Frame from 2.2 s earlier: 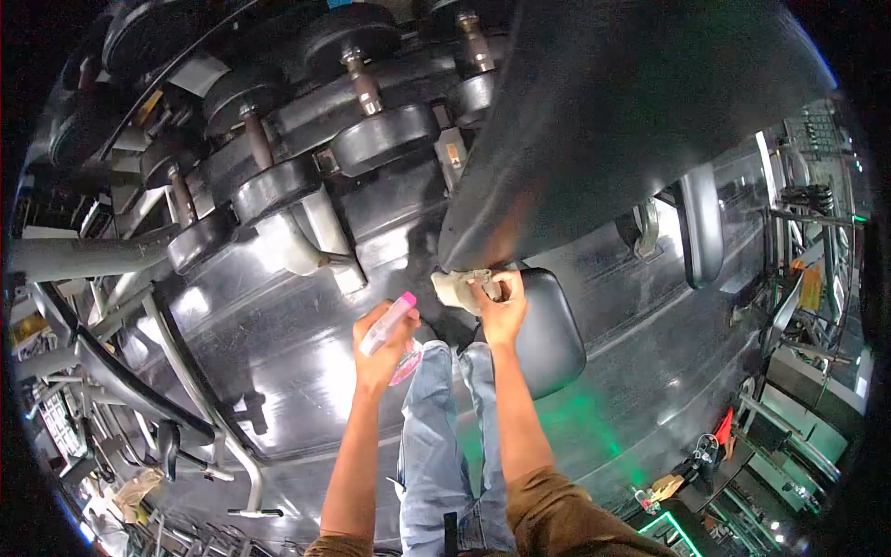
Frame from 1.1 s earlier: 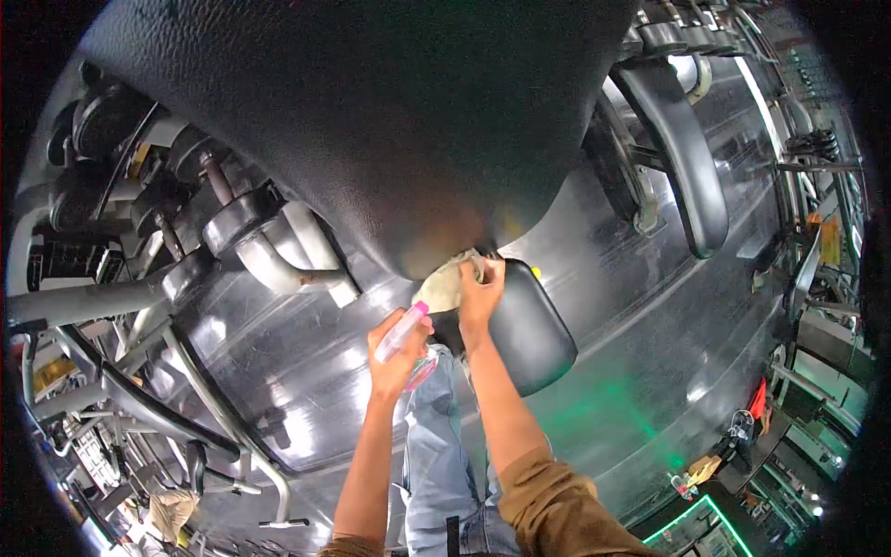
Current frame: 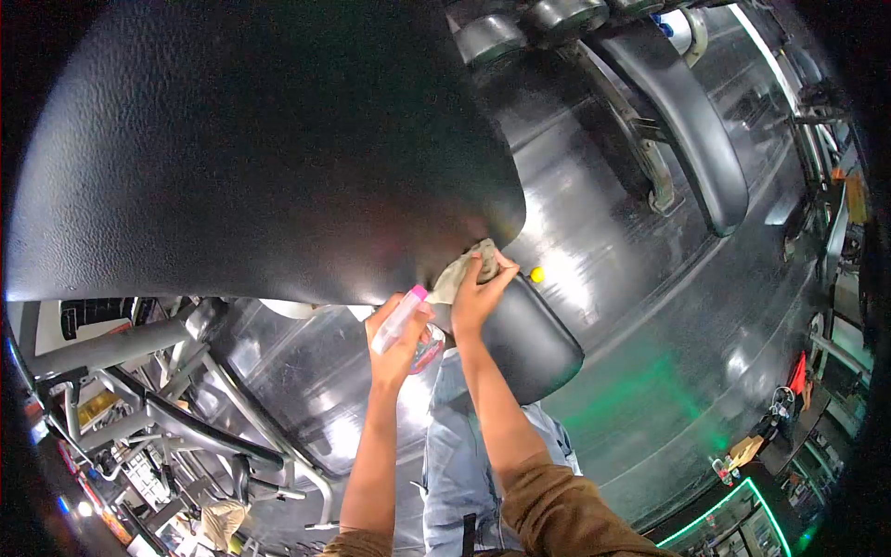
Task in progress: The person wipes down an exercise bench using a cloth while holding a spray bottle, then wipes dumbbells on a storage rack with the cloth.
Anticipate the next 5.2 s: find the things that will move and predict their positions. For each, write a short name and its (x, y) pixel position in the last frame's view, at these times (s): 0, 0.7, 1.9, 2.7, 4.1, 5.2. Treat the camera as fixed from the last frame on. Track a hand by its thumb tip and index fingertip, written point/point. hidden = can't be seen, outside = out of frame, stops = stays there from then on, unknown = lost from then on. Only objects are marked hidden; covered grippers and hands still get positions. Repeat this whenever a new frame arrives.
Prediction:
clear spray bottle with pink nozzle: (404, 324) (414, 302) (408, 308) (408, 306) (387, 327) (335, 376)
beige cleaning cloth: (461, 273) (509, 249) (531, 218) (521, 242) (463, 275) (385, 311)
left hand: (424, 305)/(425, 312) (443, 291)/(434, 296) (437, 296)/(431, 299) (435, 295)/(429, 298) (415, 315)/(409, 319) (346, 369)/(350, 370)
right hand: (479, 254)/(493, 252) (527, 212)/(532, 215) (524, 188)/(522, 190) (526, 207)/(526, 213) (482, 258)/(496, 253) (414, 302)/(427, 297)

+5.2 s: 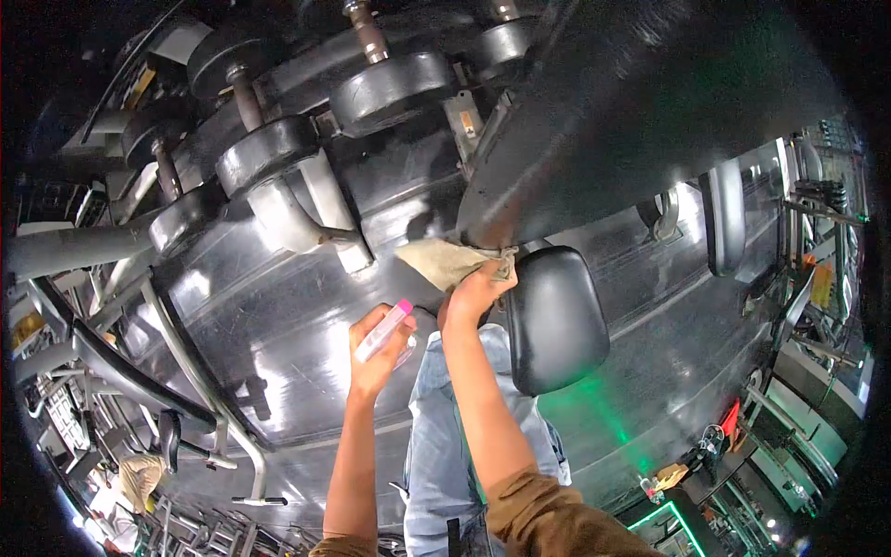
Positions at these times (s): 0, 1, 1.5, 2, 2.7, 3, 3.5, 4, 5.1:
clear spray bottle with pink nozzle: (386, 333) (340, 332) (355, 324) (356, 332) (495, 317) (528, 319) (532, 290) (518, 308) (516, 311)
beige cleaning cloth: (448, 262) (438, 237) (451, 262) (542, 256) (555, 247) (557, 246) (612, 284) (584, 258) (562, 242)
left hand: (405, 324)/(409, 327) (359, 320)/(364, 323) (376, 312)/(379, 317) (377, 320)/(380, 324) (522, 308)/(514, 316) (550, 313)/(540, 320) (551, 287)/(539, 290) (545, 290)/(528, 291) (550, 276)/(544, 292)
right hand: (495, 258)/(502, 256) (462, 241)/(452, 227) (477, 251)/(469, 241) (576, 232)/(587, 232) (586, 221)/(593, 222) (584, 217)/(588, 212) (614, 276)/(618, 259) (580, 260)/(589, 242) (560, 246)/(559, 234)

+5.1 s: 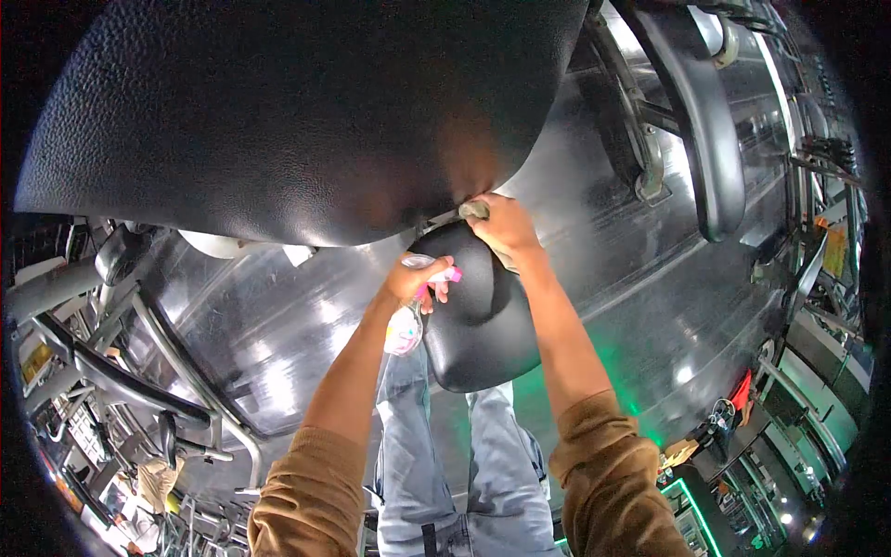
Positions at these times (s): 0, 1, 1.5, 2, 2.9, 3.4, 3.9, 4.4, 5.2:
clear spray bottle with pink nozzle: (414, 302) (393, 322) (380, 340) (370, 330) (405, 308) (414, 310) (433, 296) (456, 343) (453, 344)
beige cleaning cloth: (476, 213) (477, 256) (464, 261) (462, 258) (452, 261) (461, 249) (505, 249) (504, 253) (538, 284)
left hand: (452, 258)/(454, 277) (420, 323)/(406, 323) (399, 328)/(388, 332) (382, 316)/(378, 322) (418, 301)/(413, 303) (434, 302)/(425, 311) (449, 287)/(434, 285) (500, 317)/(495, 323) (491, 308)/(488, 318)
right hand: (471, 219)/(474, 204) (417, 257)/(405, 246) (413, 270)/(399, 265) (419, 279)/(401, 280) (468, 268)/(443, 255) (473, 263)/(455, 242) (501, 254)/(504, 236) (503, 260)/(500, 242) (529, 274)/(531, 268)

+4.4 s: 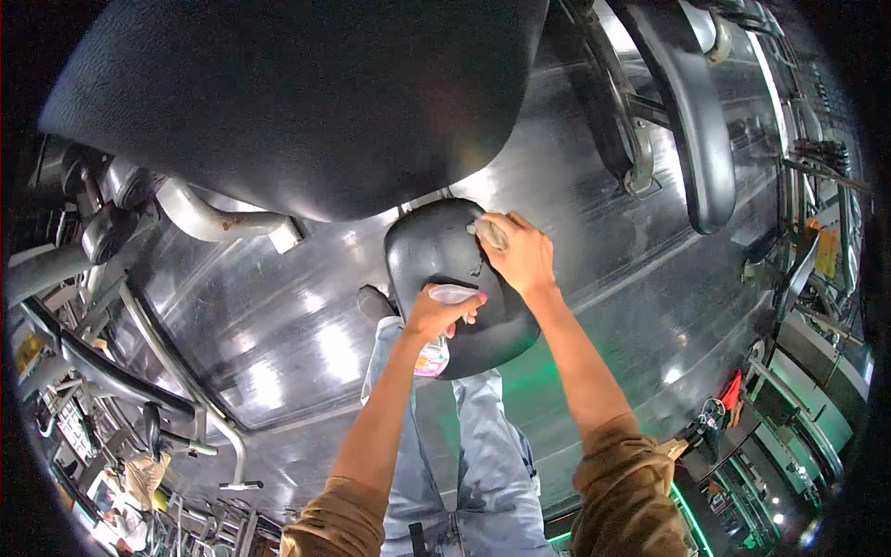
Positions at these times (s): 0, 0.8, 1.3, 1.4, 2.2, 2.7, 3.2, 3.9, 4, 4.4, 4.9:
clear spray bottle with pink nozzle: (439, 326) (435, 327) (433, 328) (432, 329) (424, 366) (412, 369) (384, 338) (388, 328) (392, 329) (396, 338) (384, 347)
beige cleaning cloth: (489, 233) (524, 267) (507, 253) (508, 279) (476, 254) (466, 254) (453, 263) (434, 308) (432, 279) (410, 290) (442, 250)
left hand: (484, 299)/(479, 305) (475, 289)/(471, 301) (474, 288)/(471, 305) (473, 291)/(471, 306) (440, 315)/(453, 326) (423, 326)/(436, 332) (402, 315)/(401, 321) (413, 326)/(388, 324) (420, 329)/(392, 326) (420, 328)/(395, 332) (404, 343)/(382, 343)
right hand: (487, 240)/(484, 221) (514, 256)/(516, 251) (501, 256)/(505, 238) (502, 282)/(503, 263) (474, 259)/(470, 241) (464, 259)/(458, 241) (450, 270)/(445, 249) (434, 309)/(418, 297) (428, 282)/(417, 265) (410, 302)/(398, 287) (398, 268)/(399, 259)

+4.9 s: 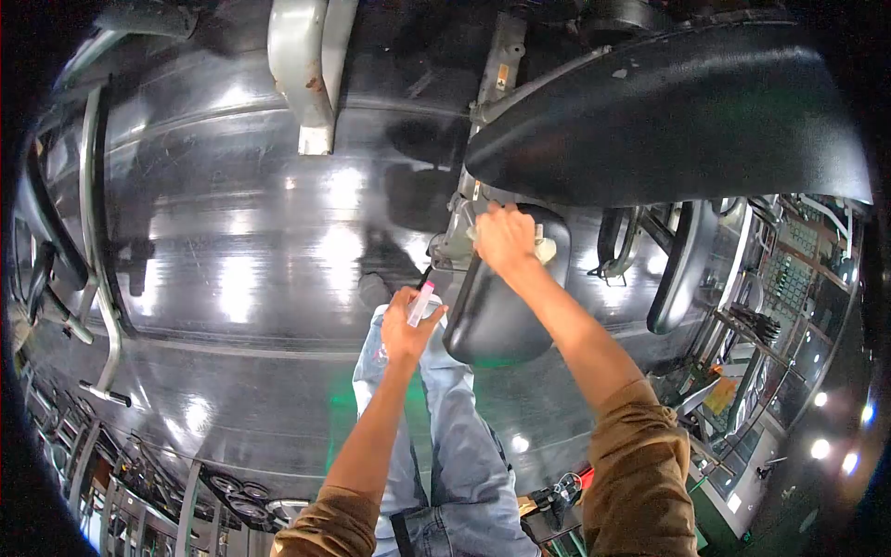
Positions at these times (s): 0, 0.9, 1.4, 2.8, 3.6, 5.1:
clear spray bottle with pink nozzle: (419, 306) (407, 312) (439, 331) (469, 358) stops
beige cleaning cloth: (536, 248) (481, 299) (507, 300) (550, 312) (549, 338) (547, 338)
left hand: (446, 311)/(418, 301) (425, 312)/(410, 308) (458, 332)/(447, 330) (494, 306)/(491, 324) (491, 305)/(488, 324) (487, 303)/(483, 327)
right hand: (483, 240)/(487, 233) (465, 309)/(469, 302) (505, 300)/(500, 285) (547, 297)/(549, 283) (548, 326)/(555, 316) (556, 311)/(558, 308)

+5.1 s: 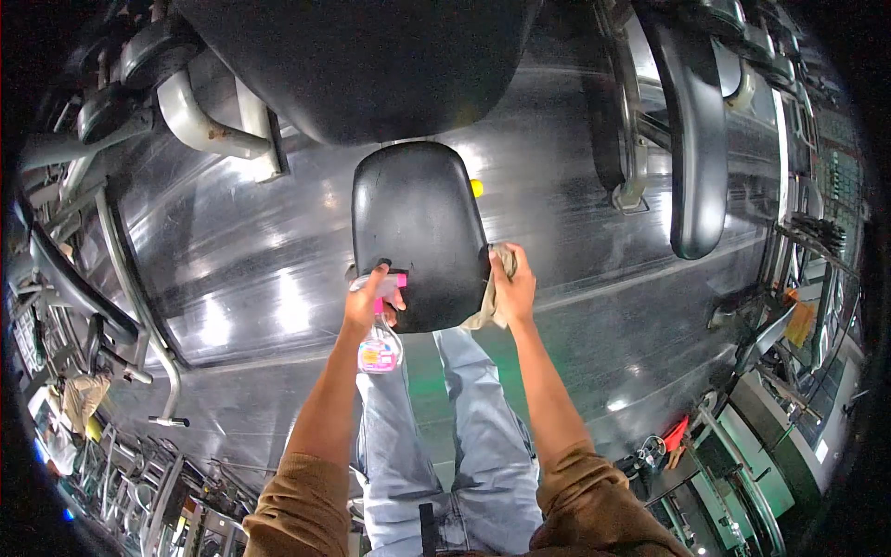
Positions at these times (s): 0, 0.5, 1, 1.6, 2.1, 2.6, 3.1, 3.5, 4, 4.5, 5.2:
clear spray bottle with pink nozzle: (379, 329) (381, 328) (380, 329) (382, 329) (389, 337) (386, 350) (358, 349) (351, 354) (343, 338) (337, 336) (326, 344)
beige cleaning cloth: (494, 290) (483, 325) (478, 292) (468, 293) (463, 300) (455, 302) (440, 306) (423, 316) (401, 315) (391, 321) (409, 283)
left hand: (384, 264)/(396, 291) (383, 262)/(396, 284) (388, 261)/(399, 282) (388, 265)/(403, 279) (376, 279)/(397, 295) (373, 304)/(394, 312) (368, 323)/(369, 326) (368, 341)/(363, 332) (358, 315)/(356, 316) (351, 316)/(349, 316) (336, 324)/(336, 324)
right hand: (494, 255)/(503, 250) (498, 298)/(503, 298) (474, 293)/(476, 280) (468, 295)/(460, 281) (460, 273)/(459, 257) (448, 282)/(444, 266) (431, 284)/(428, 269) (414, 306)/(407, 296) (402, 321)/(389, 307) (390, 319)/(380, 311) (359, 284)/(358, 277)

